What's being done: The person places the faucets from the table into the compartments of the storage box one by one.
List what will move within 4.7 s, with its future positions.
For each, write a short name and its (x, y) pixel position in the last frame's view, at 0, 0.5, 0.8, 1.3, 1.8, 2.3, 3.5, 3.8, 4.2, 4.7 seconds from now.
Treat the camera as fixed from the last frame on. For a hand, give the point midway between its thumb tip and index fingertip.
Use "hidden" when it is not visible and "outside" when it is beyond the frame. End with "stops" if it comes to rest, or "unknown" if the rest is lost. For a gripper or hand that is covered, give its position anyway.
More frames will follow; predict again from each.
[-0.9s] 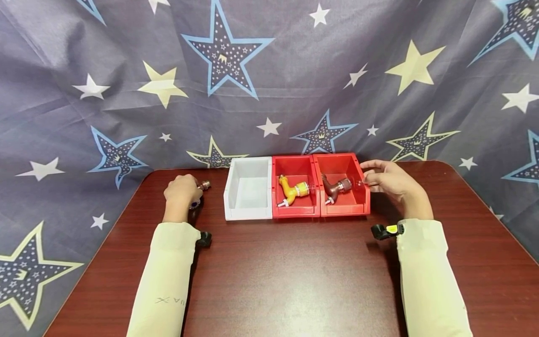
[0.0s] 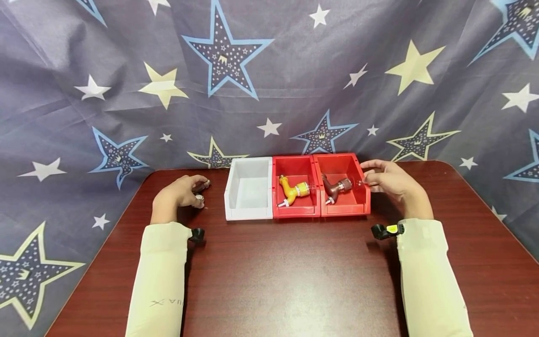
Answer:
brown faucet: (197, 190) (201, 187) (202, 188) (206, 188) (205, 190) (205, 189) (209, 169) (211, 162) (222, 161) (239, 167)
left hand: (200, 193) (206, 188) (204, 188) (208, 191) (200, 193) (198, 191) (203, 174) (205, 168) (216, 165) (230, 171)

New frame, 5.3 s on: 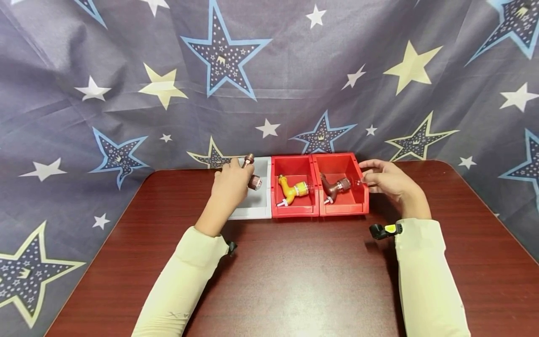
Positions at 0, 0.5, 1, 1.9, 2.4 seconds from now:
brown faucet: (251, 176) (255, 182) (258, 187) (259, 193) (260, 193)
left hand: (240, 177) (246, 184) (248, 188) stops

